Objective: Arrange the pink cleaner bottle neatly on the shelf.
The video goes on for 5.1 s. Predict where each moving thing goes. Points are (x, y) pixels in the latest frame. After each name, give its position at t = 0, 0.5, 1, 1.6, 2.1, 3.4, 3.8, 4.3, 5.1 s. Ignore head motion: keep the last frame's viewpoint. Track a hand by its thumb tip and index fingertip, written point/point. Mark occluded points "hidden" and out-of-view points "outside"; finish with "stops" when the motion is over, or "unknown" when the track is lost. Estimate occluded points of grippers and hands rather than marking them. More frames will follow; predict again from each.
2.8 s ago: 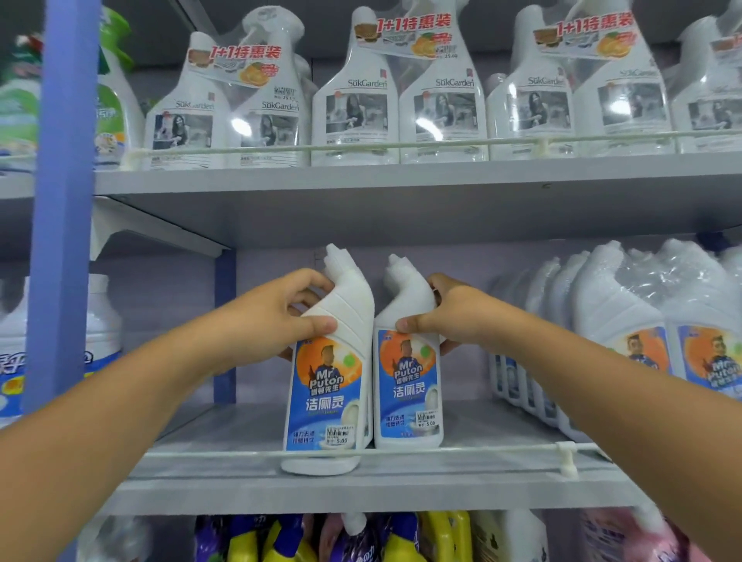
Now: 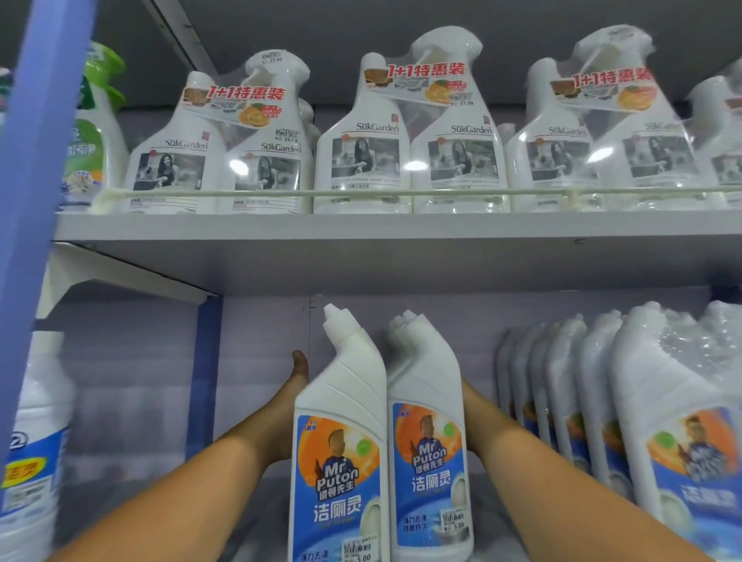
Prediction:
white Mr Puton cleaner bottle: (340, 446) (338, 448) (340, 443) (316, 437) stops
white Mr Puton cleaner bottle: (427, 440) (422, 438) (425, 435) (561, 501) stops
white Mr Puton cleaner bottle: hidden hidden hidden outside outside outside outside outside (522, 404)
white Mr Puton cleaner bottle: hidden hidden hidden outside outside outside outside outside (611, 407)

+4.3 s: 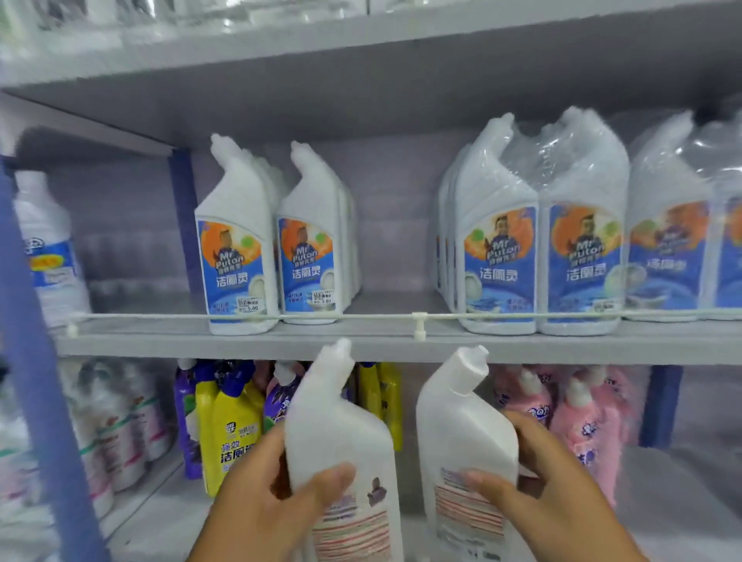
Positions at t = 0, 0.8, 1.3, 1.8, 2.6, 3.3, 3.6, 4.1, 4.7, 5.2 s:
white Mr Puton cleaner bottle: (238, 238) (238, 238) (238, 238) (238, 238) (238, 238) (238, 238) (238, 238) (238, 238) (238, 238) (243, 252)
white Mr Puton cleaner bottle: (342, 463) (304, 190) (315, 218) (330, 247) (355, 246) (381, 256) (373, 248) (319, 244) (310, 252) (296, 243)
white Mr Puton cleaner bottle: (467, 458) (399, 199) (398, 230) (406, 243) (411, 250) (424, 246) (426, 244) (408, 246) (389, 249) (382, 244)
left hand: (364, 480)/(334, 422) (316, 152)/(299, 144) (324, 174)/(313, 174) (340, 202)/(330, 200) (370, 146)/(361, 153) (406, 119)/(376, 134) (388, 164)/(381, 141) (332, 148)/(327, 139) (326, 155)/(327, 150) (223, 237)/(200, 223)
right hand: (464, 492)/(474, 432) (387, 187)/(415, 175) (385, 212)/(416, 202) (391, 200)/(427, 192) (391, 174)/(416, 160) (412, 172)/(419, 167) (408, 174)/(416, 169) (393, 165)/(414, 163) (358, 153)/(387, 157) (365, 250)/(370, 239)

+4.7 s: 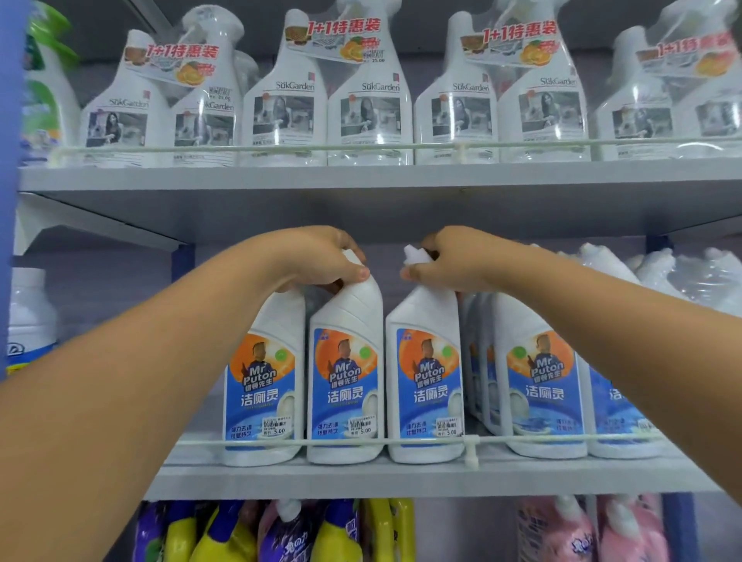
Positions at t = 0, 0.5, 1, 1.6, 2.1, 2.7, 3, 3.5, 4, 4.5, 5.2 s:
white Mr Puton cleaner bottle: (264, 371) (266, 361) (259, 361) (258, 356) (259, 359) (256, 359) (256, 359) hidden hidden hidden hidden
pink cleaner bottle: (566, 531) (566, 531) (566, 531) (566, 531) (566, 531) (566, 531) (566, 531) outside outside outside outside
pink cleaner bottle: (628, 531) (628, 531) (628, 531) (628, 531) (628, 531) (628, 531) (628, 531) outside outside outside outside
left hand: (371, 271)/(366, 265) (259, 352)/(226, 332) (254, 368)/(246, 365) (305, 396)/(242, 337) (257, 382)/(241, 377) (288, 527)/(277, 493) outside outside outside outside outside
right hand: (401, 271)/(423, 274) (409, 367)/(406, 352) (404, 363)/(408, 355) (402, 371)/(406, 361) (396, 395)/(402, 376) (475, 433)/(488, 408) outside outside outside outside outside

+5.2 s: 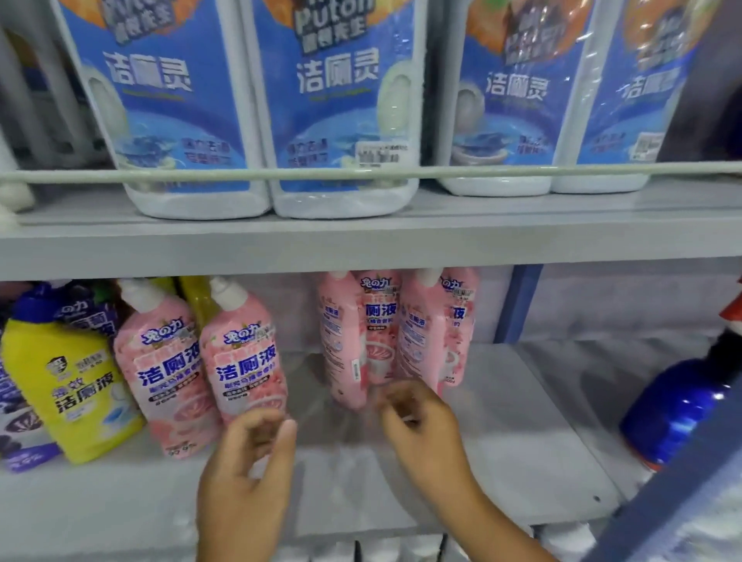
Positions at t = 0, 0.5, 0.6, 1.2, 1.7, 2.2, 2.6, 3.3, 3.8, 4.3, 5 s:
pink cleaner bottle: (424, 330) (422, 338) (416, 344) (443, 321) (435, 305) (441, 311) (442, 300) stops
pink cleaner bottle: (458, 324) (462, 322) (463, 323) (510, 318) (502, 302) (508, 304) (514, 292) stops
pink cleaner bottle: (343, 338) (343, 338) (343, 338) (343, 338) (343, 338) (343, 338) (341, 320) (431, 350) (508, 324) (507, 314) (504, 313)
pink cleaner bottle: (378, 324) (378, 324) (378, 324) (378, 324) (378, 324) (378, 324) (378, 324) (378, 324) (398, 311) (395, 305) (392, 303)
left hand: (301, 421)/(289, 422) (454, 363)/(418, 329) (436, 373)/(416, 343) (454, 356)/(433, 331) (443, 328)/(418, 307) (446, 352)/(444, 329) (389, 347)/(333, 319) (428, 389)/(421, 353) (409, 342)/(388, 321) (406, 332)/(391, 313) (276, 379)/(224, 352)
right hand: (376, 402)/(378, 400) (446, 342)/(450, 322) (446, 344)/(446, 324) (502, 349)/(505, 326) (498, 326)/(504, 312) (482, 339)/(501, 309) (396, 333)/(412, 312) (440, 360)/(428, 336) (503, 339)/(512, 321) (505, 318)/(517, 299) (482, 342)/(502, 317)

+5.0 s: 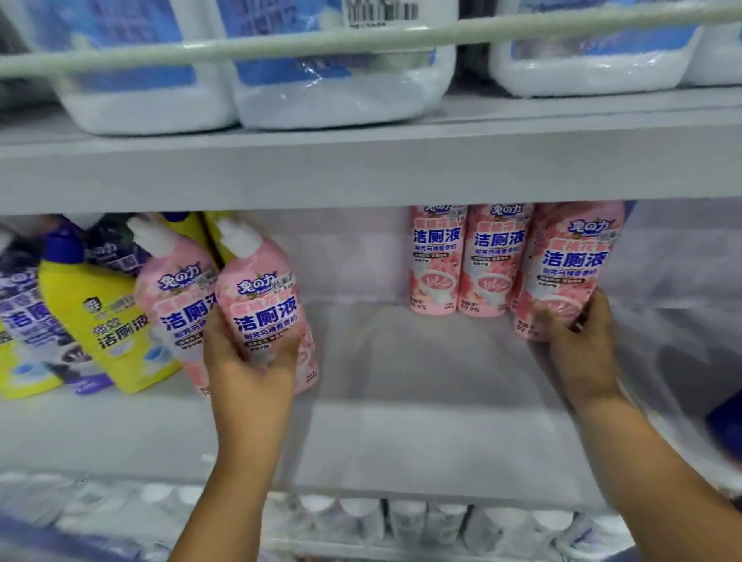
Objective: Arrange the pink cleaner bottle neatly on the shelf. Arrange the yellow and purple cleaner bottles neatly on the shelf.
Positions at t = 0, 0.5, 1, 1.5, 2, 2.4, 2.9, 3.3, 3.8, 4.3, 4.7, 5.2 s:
pink cleaner bottle: (180, 307) (180, 307) (180, 307) (180, 307) (180, 307) (175, 317) (167, 315) (268, 290) (165, 275) stops
pink cleaner bottle: (267, 311) (446, 290) (489, 273) (490, 272) (503, 278) stops
pink cleaner bottle: (568, 272) (565, 276) (567, 273) (568, 274) (493, 306) stops
yellow cleaner bottle with blue cap: (102, 315) (102, 315) (102, 315) (102, 315) (102, 315) (102, 315) (18, 314) (14, 314) (56, 321) (106, 285) (194, 270) (109, 257)
yellow cleaner bottle with blue cap: hidden (240, 268) (240, 268) (240, 268) (240, 268) (240, 268) (240, 268) (240, 268) (240, 268) (240, 268) (240, 268) (224, 259)
left hand: (296, 332)/(243, 301) (468, 318)/(448, 287) (500, 318)/(471, 285) (498, 315)/(470, 288) (171, 390)/(135, 379) (50, 386)/(27, 374) (133, 348)/(112, 330) (154, 345)/(125, 328) (159, 357)/(157, 329) (145, 381)/(142, 369) (116, 370)/(112, 361) (213, 312)/(200, 292)
right hand: (536, 305)/(565, 277) (536, 307)/(564, 278) (543, 305)/(571, 278) (546, 304)/(587, 284) (327, 349)/(331, 323) (187, 362)/(206, 308) (210, 356)/(235, 316) (301, 317)/(332, 283) (190, 338)/(217, 297) (231, 291)/(245, 272) (284, 272)/(306, 256) (214, 258)/(243, 240)

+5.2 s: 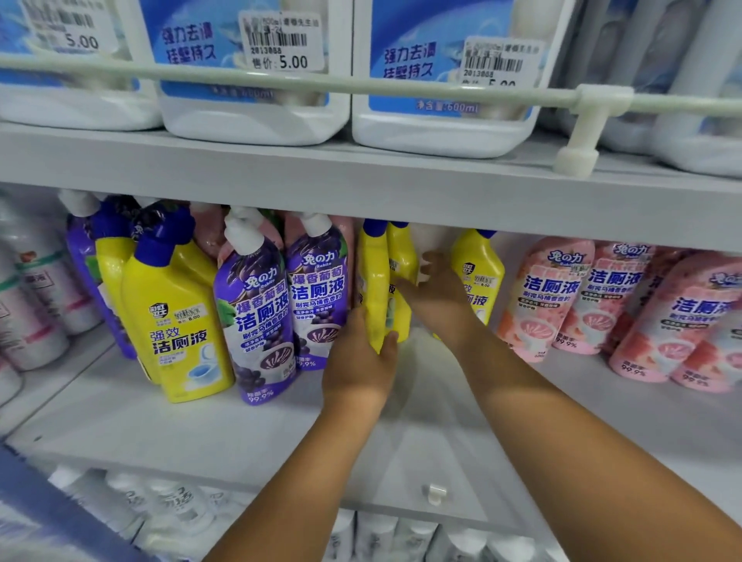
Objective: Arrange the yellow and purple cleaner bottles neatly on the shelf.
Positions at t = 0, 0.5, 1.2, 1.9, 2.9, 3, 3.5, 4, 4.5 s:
yellow cleaner bottle with blue cap: (373, 284) (391, 281) (385, 240) (385, 240) (385, 240) (385, 240) (385, 240) (385, 240) hidden
yellow cleaner bottle with blue cap: (401, 278) (447, 296) (447, 276) stops
purple cleaner bottle: (255, 315) (255, 315) (259, 308) (415, 302) (400, 285) stops
purple cleaner bottle: (318, 292) (318, 292) (327, 295) (494, 312) (491, 291) stops
pink cleaner bottle: hidden hidden (248, 275) (248, 275) (270, 283) (255, 292) (176, 329) (231, 338) (435, 359)
pink cleaner bottle: hidden hidden hidden (311, 285) (328, 277) (328, 278) (324, 342) (372, 361) (558, 356)
left hand: (393, 331)/(370, 308) (406, 331)/(387, 304) (277, 345)/(251, 328) (413, 325)/(396, 306) (291, 282)/(259, 254) (279, 301)/(255, 265) (238, 340)/(218, 287) (245, 398)/(245, 348) (446, 433)/(413, 368)
right hand: (396, 276)/(415, 261) (445, 300)/(466, 309) (311, 318)/(336, 284) (478, 314)/(493, 289) (292, 218)/(296, 226) (289, 217)/(300, 226) (291, 254)/(309, 251) (320, 388)/(350, 341) (561, 393)/(565, 340)

